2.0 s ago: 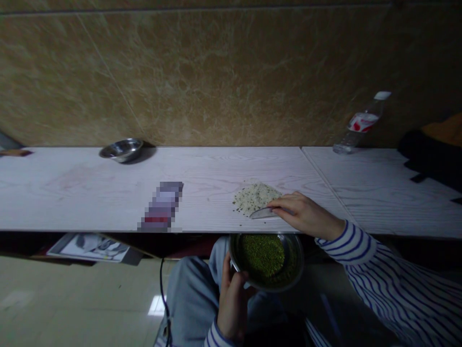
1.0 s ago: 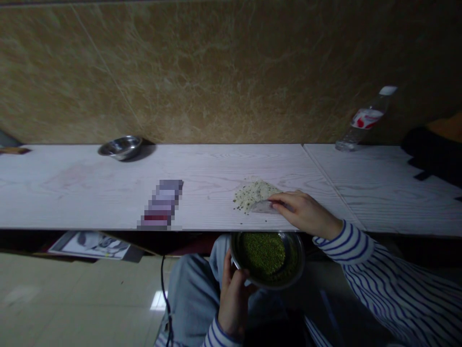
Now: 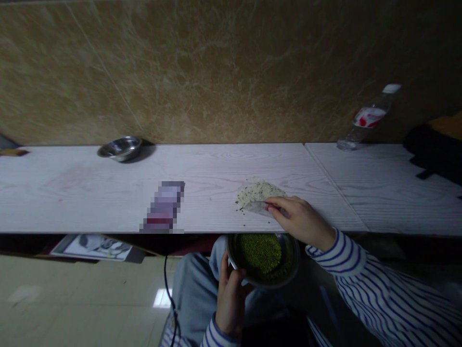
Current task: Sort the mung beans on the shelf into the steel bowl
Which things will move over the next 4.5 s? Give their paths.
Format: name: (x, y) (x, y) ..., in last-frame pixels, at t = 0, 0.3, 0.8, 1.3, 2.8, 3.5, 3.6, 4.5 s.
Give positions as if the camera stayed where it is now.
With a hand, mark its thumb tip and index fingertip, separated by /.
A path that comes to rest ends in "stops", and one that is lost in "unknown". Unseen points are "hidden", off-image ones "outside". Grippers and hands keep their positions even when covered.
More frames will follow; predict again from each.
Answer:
steel bowl of mung beans: (263, 258) (257, 258) (254, 258) (252, 258) (249, 257) stops
clear plastic scraper: (258, 207) (248, 212) (259, 201) (253, 203) (254, 211) (254, 210) (252, 211) (247, 206)
left hand: (241, 266)/(230, 244) (235, 265)/(223, 243) (232, 265)/(221, 243) (231, 263)/(221, 242) (230, 264)/(220, 243) (229, 264)/(219, 242) stops
right hand: (272, 207)/(263, 201) (260, 212)/(251, 207) (269, 204)/(262, 197) (263, 207)/(256, 201) (266, 215)/(259, 208) (264, 214)/(258, 207) (263, 215)/(257, 208) (257, 211)/(252, 204)

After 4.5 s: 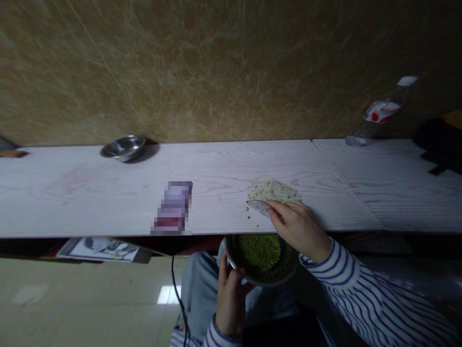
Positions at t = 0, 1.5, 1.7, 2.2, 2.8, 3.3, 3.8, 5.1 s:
steel bowl of mung beans: (261, 257) (257, 256) (257, 256) (257, 257) (257, 257) (257, 256) (256, 256) (247, 255)
clear plastic scraper: (260, 206) (260, 206) (259, 206) (263, 204) (259, 204) (257, 205) (258, 200) (240, 222)
left hand: (241, 264)/(227, 241) (236, 263)/(224, 240) (237, 262)/(224, 241) (237, 264)/(223, 241) (237, 264)/(224, 241) (237, 264)/(224, 242) (234, 262)/(222, 240) (227, 262)/(216, 241)
right hand: (271, 211)/(264, 203) (271, 208)/(264, 202) (271, 210)/(264, 204) (274, 207)/(266, 200) (270, 207)/(264, 200) (269, 208)/(261, 203) (269, 202)/(263, 196) (255, 219)/(243, 219)

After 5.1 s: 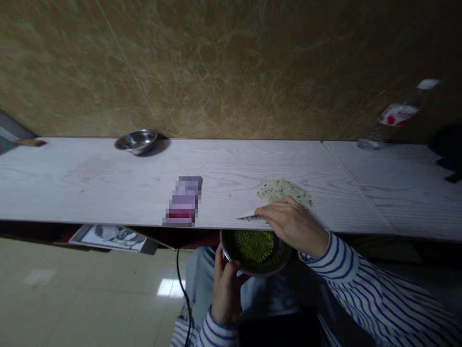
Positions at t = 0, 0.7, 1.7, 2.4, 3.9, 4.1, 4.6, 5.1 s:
steel bowl of mung beans: (256, 251) (264, 253) (274, 254) (277, 256) (252, 257) (250, 258) (242, 259) (260, 262)
clear plastic scraper: (251, 218) (283, 207) (311, 217) (292, 217) (258, 221) (255, 226) (244, 225) (277, 230)
left hand: (236, 256)/(225, 236) (244, 258)/(231, 236) (254, 260)/(241, 238) (258, 263)/(245, 238) (234, 272)/(222, 247) (231, 273)/(219, 247) (225, 274)/(214, 251) (241, 277)/(232, 254)
right hand: (265, 216)/(254, 216) (298, 211)/(290, 204) (329, 223)/(320, 215) (307, 225)/(297, 216) (272, 228)/(262, 219) (272, 231)/(262, 223) (259, 228)/(247, 222) (299, 236)/(287, 227)

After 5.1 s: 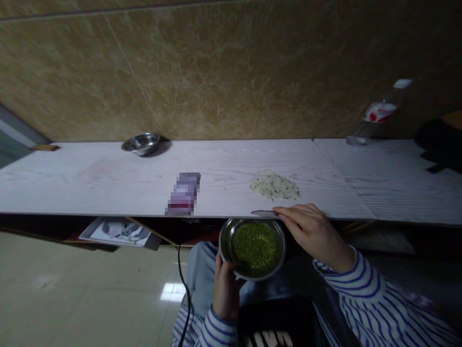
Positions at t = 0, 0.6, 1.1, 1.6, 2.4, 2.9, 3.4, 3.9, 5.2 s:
steel bowl of mung beans: (253, 248) (273, 248) (289, 249) (290, 247) (286, 243) (290, 243) (294, 244) stops
clear plastic scraper: (264, 214) (310, 211) (334, 204) (298, 199) (278, 184) (305, 174) (307, 181) (299, 187) (303, 198)
left hand: (235, 259)/(228, 242) (251, 254)/(242, 238) (267, 250)/(258, 234) (270, 246)/(258, 233) (267, 242)/(252, 230) (270, 242)/(257, 228) (274, 245)/(259, 230) stops
right hand: (283, 218)/(273, 211) (331, 217)/(322, 208) (354, 211)/(344, 200) (312, 200)/(302, 195) (289, 185)/(280, 181) (318, 176)/(310, 171) (320, 185)/(314, 178) (308, 192)/(302, 183) (316, 203)/(309, 193)

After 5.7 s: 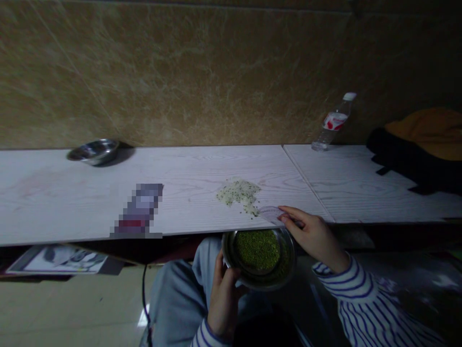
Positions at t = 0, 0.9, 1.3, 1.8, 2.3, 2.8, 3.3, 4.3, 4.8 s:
clear plastic scraper: (271, 213) (265, 215) (268, 209) (261, 214) (266, 204) (257, 208) (256, 203) (261, 211) (256, 209)
right hand: (284, 218)/(277, 208) (278, 218)/(270, 209) (280, 212)/(273, 204) (274, 217)/(266, 209) (277, 208)/(271, 200) (269, 210)/(262, 202) (270, 206)/(262, 197) (275, 213)/(267, 205) (271, 211)/(262, 204)

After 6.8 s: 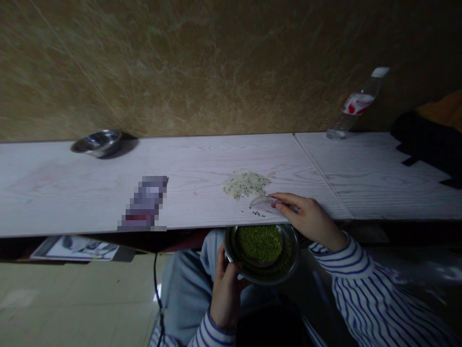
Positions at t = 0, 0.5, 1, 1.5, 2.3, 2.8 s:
steel bowl of mung beans: (261, 252) (262, 252) (262, 252) (263, 252) (253, 251) (245, 252)
clear plastic scraper: (263, 202) (262, 205) (270, 206) (272, 202) (266, 208) (252, 206)
left hand: (239, 258)/(230, 239) (240, 260)/(232, 239) (240, 259)/(231, 238) (239, 258)/(230, 237) (232, 260)/(222, 239) (224, 262)/(214, 241)
right hand: (277, 204)/(269, 196) (276, 206)/(268, 199) (285, 207)/(275, 199) (285, 204)/(276, 196) (283, 213)/(273, 203) (267, 212)/(257, 202)

